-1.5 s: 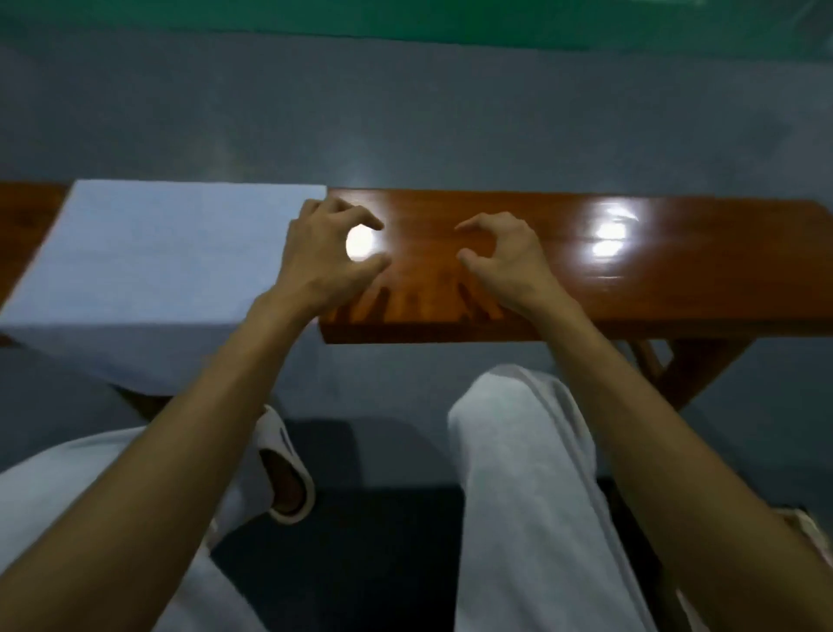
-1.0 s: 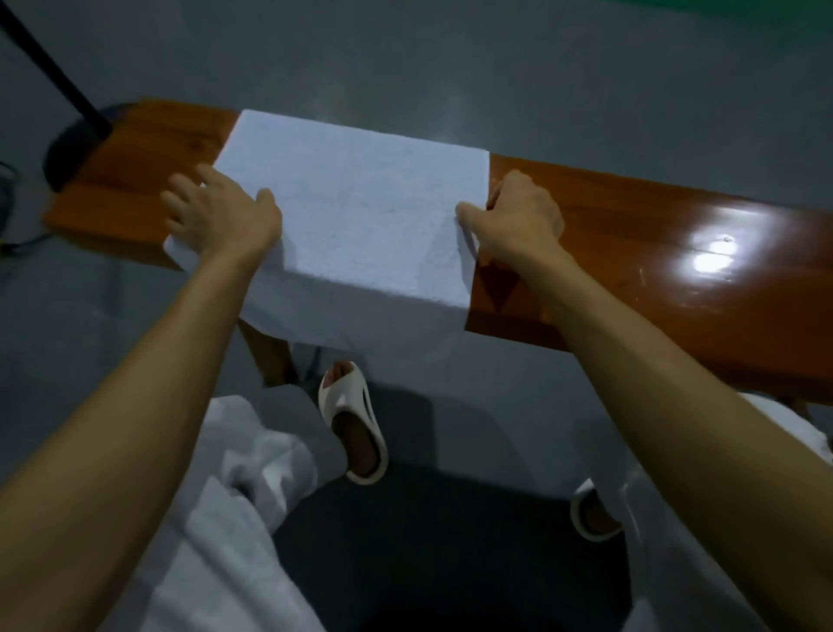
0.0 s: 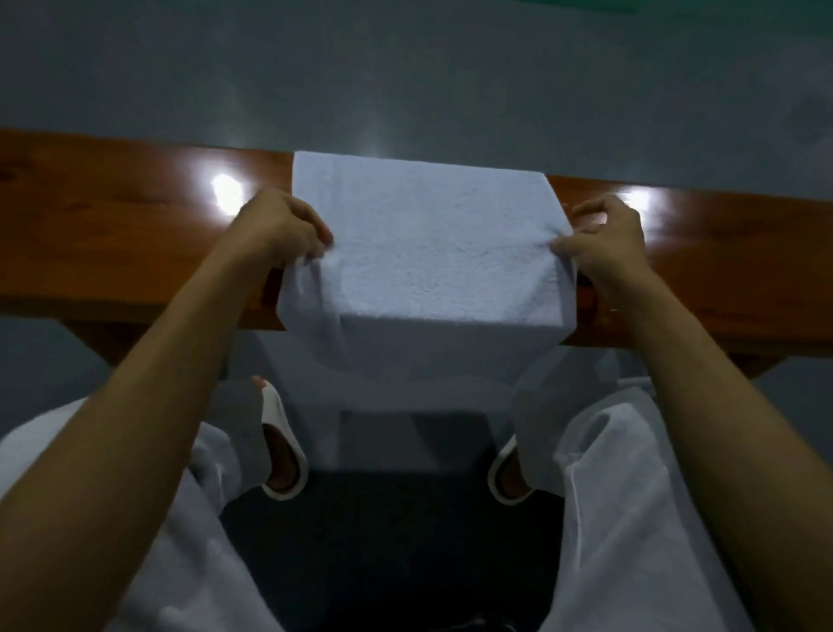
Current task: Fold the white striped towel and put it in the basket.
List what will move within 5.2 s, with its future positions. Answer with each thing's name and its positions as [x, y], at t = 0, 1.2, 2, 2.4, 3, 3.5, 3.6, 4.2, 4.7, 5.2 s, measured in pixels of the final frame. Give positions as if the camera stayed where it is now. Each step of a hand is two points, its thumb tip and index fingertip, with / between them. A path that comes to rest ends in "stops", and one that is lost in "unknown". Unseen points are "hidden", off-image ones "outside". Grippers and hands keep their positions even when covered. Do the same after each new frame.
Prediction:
white striped towel: [429, 254] [447, 255] [458, 260] [459, 262] [452, 256] [459, 252] [460, 250] [474, 215] [491, 138] [441, 238]
left hand: [322, 246]/[332, 240] [412, 255]/[383, 203] [354, 231]/[336, 240] [336, 231]/[319, 196] [316, 239]/[308, 222] [308, 226]/[308, 219] [313, 217]/[309, 213] [312, 133]/[319, 121] [310, 130]/[313, 126] [292, 315]/[295, 320]
right hand: [550, 245]/[573, 214] [479, 259]/[497, 209] [561, 247]/[568, 254] [570, 250]/[579, 213] [568, 257]/[575, 237] [589, 227]/[602, 231] [593, 224]/[606, 227] [620, 122]/[629, 116] [640, 156]/[657, 154] [599, 293]/[591, 295]

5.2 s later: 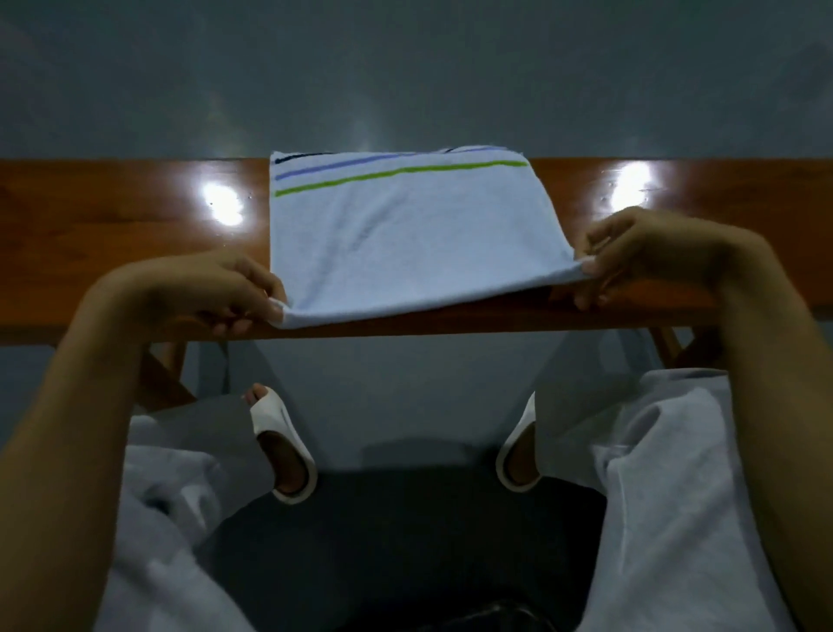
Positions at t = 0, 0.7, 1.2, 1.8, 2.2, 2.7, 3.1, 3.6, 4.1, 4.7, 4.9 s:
left hand: [276, 322]/[280, 328] [377, 244]/[359, 225] [421, 231]/[406, 191] [340, 244]/[298, 199] [340, 247]/[305, 208] [299, 233]/[246, 223] [299, 221]/[283, 217] [301, 237]/[300, 197] [295, 223]/[293, 201] [275, 226]/[271, 199] [271, 216]/[263, 195]
right hand: [585, 275]/[578, 277] [492, 217]/[499, 211] [427, 233]/[433, 198] [494, 229]/[505, 187] [495, 234]/[509, 188] [538, 217]/[575, 212] [532, 214]/[546, 223] [538, 228]/[568, 184] [543, 223]/[538, 182] [549, 225]/[540, 191] [553, 196]/[551, 183]

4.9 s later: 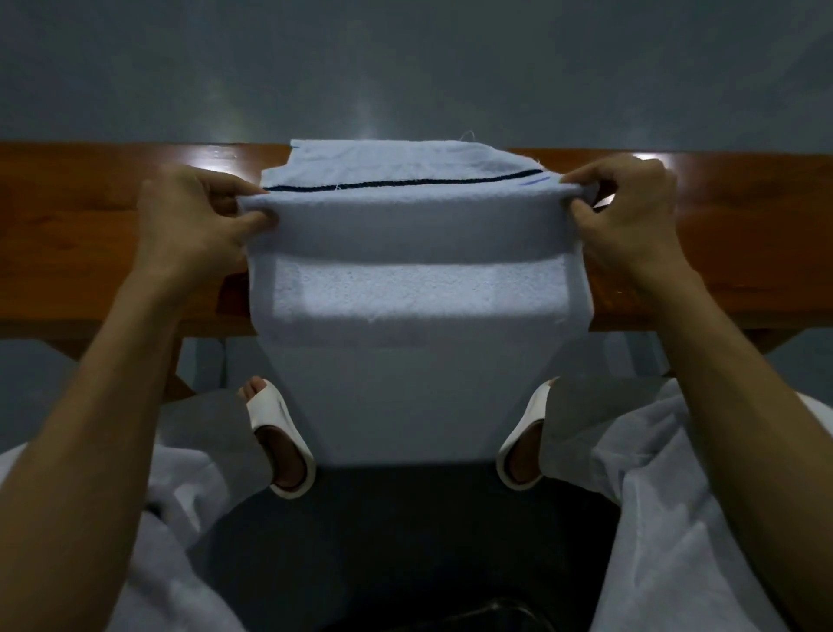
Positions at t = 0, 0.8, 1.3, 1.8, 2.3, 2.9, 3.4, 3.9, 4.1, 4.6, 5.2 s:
white striped towel: [416, 237] [427, 76] [417, 220] [416, 217] [418, 226] [418, 230] [425, 230] [487, 227] [433, 225] [409, 226] [416, 231]
left hand: [270, 207]/[261, 185] [186, 52]/[212, 70] [291, 243]/[252, 247] [413, 218]/[398, 171] [334, 211]/[305, 169] [358, 214]/[318, 166] [401, 240]/[366, 189] [356, 204]/[370, 204] [354, 183]/[375, 209] [363, 222]/[353, 222] [408, 190]/[390, 149]
right hand: [569, 191]/[567, 177] [660, 50]/[644, 79] [560, 240]/[586, 256] [418, 224]/[413, 173] [513, 200]/[522, 166] [542, 198]/[579, 151] [540, 220]/[555, 222] [601, 162]/[624, 121] [452, 163]/[484, 110] [435, 189]/[449, 162] [428, 198]/[445, 157]

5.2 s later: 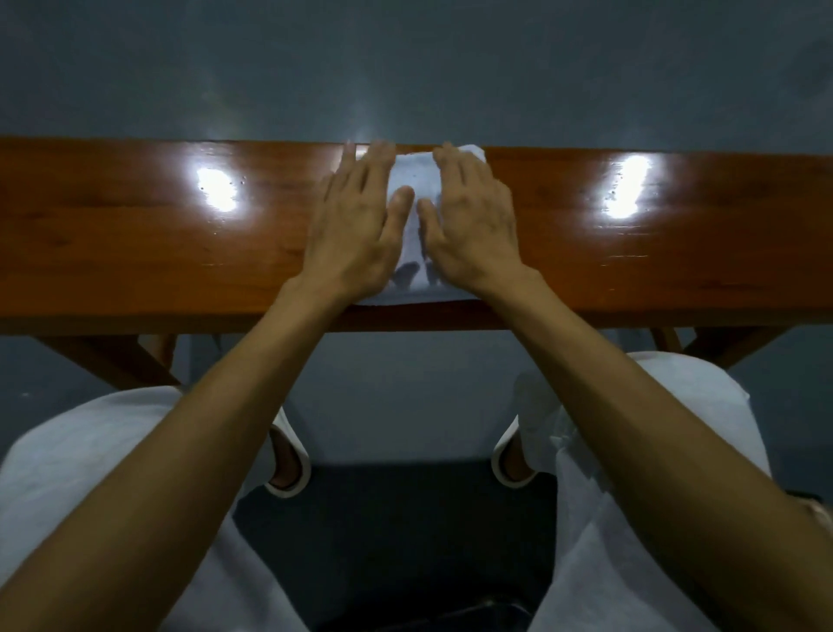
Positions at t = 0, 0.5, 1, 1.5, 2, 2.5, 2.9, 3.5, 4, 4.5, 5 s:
white striped towel: [411, 228] [426, 230] [425, 232] [423, 233] [422, 244] [436, 248] [434, 240] [425, 237] [433, 241] [443, 242] [444, 240]
left hand: [403, 187]/[386, 147] [396, 220]/[374, 174] [391, 221]/[370, 177] [374, 241]/[378, 223] [395, 339]/[376, 245] [376, 242]/[376, 256] [363, 211]/[354, 237] [413, 244]/[412, 202] [377, 238]/[377, 205] [348, 224]/[344, 194] [424, 246]/[402, 224]
right hand: [424, 195]/[441, 155] [461, 204]/[478, 163] [463, 206]/[478, 166] [468, 245]/[469, 216] [456, 329]/[464, 237] [490, 219]/[494, 216] [484, 191]/[504, 218] [439, 248]/[443, 205] [489, 232]/[483, 198] [515, 224]/[526, 174] [494, 239]/[487, 212]

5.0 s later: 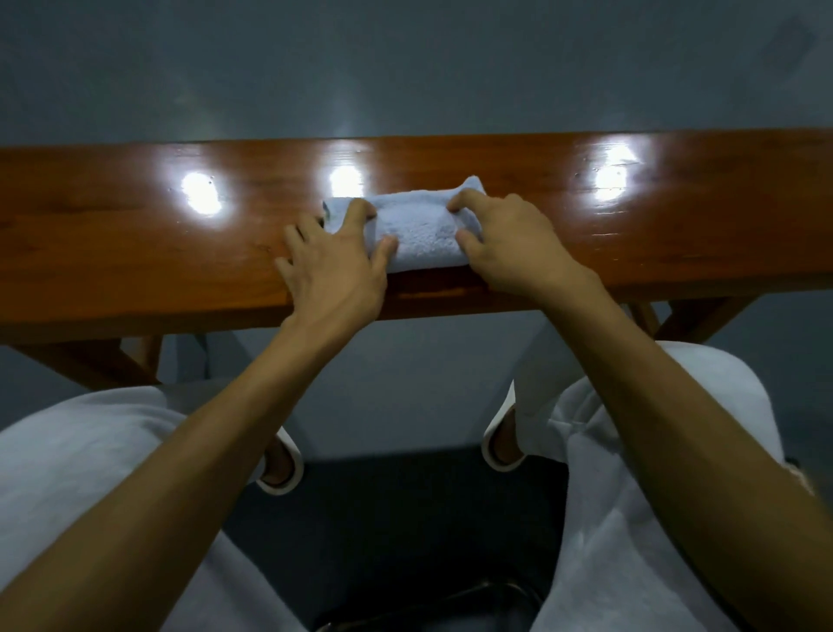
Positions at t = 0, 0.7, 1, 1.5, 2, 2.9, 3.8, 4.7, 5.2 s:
white striped towel: [410, 228] [437, 230] [488, 233] [638, 272] outside outside [772, 579] [772, 592] [765, 582]
left hand: [389, 234]/[368, 214] [384, 224]/[386, 205] [434, 231]/[437, 210] [576, 267]/[583, 244] [748, 347]/[778, 324] [777, 593]/[789, 576] outside/[748, 603] [738, 620]/[784, 585] [742, 606]/[771, 577]
right hand: [457, 224]/[450, 199] [480, 232]/[483, 203] [548, 232]/[543, 196] [695, 278]/[688, 245] outside outside [772, 597]/[786, 577] [739, 584]/[803, 617] [737, 584]/[800, 613]

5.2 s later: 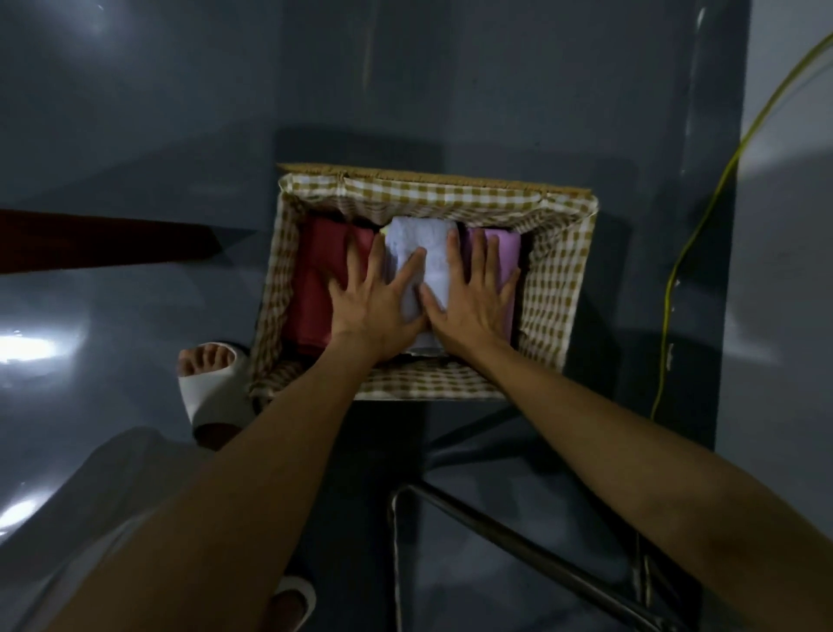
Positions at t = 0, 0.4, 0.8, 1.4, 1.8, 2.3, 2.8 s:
white striped towel: [419, 271] [426, 294] [426, 294] [426, 294] hidden hidden hidden
wicker basket lid: [437, 177] [437, 177] [432, 174] [430, 52] [424, 288] [417, 291] [418, 319]
left hand: [434, 313]/[419, 253] [304, 174]/[275, 173] [299, 214]/[317, 185] [245, 192]/[281, 180] [267, 220]/[275, 191] [271, 272]/[269, 241] [184, 441]/[191, 433]
right hand: [422, 286]/[459, 234] [556, 199]/[584, 180] [575, 202]/[560, 203] [555, 204]/[554, 168] [564, 205]/[563, 203] [552, 225]/[534, 202] [370, 258]/[363, 266]

